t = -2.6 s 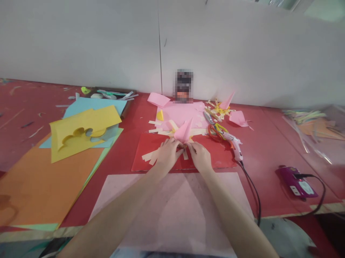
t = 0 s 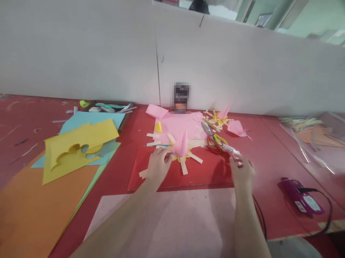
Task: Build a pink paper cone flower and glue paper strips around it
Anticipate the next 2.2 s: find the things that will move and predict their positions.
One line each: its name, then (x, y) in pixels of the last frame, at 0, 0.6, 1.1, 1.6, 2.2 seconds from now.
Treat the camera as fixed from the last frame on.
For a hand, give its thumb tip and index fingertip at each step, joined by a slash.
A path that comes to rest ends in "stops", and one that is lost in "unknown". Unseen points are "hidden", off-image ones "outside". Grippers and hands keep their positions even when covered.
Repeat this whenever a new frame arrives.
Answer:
pink and white hot glue gun: (233, 152) (245, 152) (244, 155) (245, 156) (246, 159)
right hand: (231, 157)/(233, 155) (244, 163)/(246, 166) (245, 164)/(248, 167) unknown

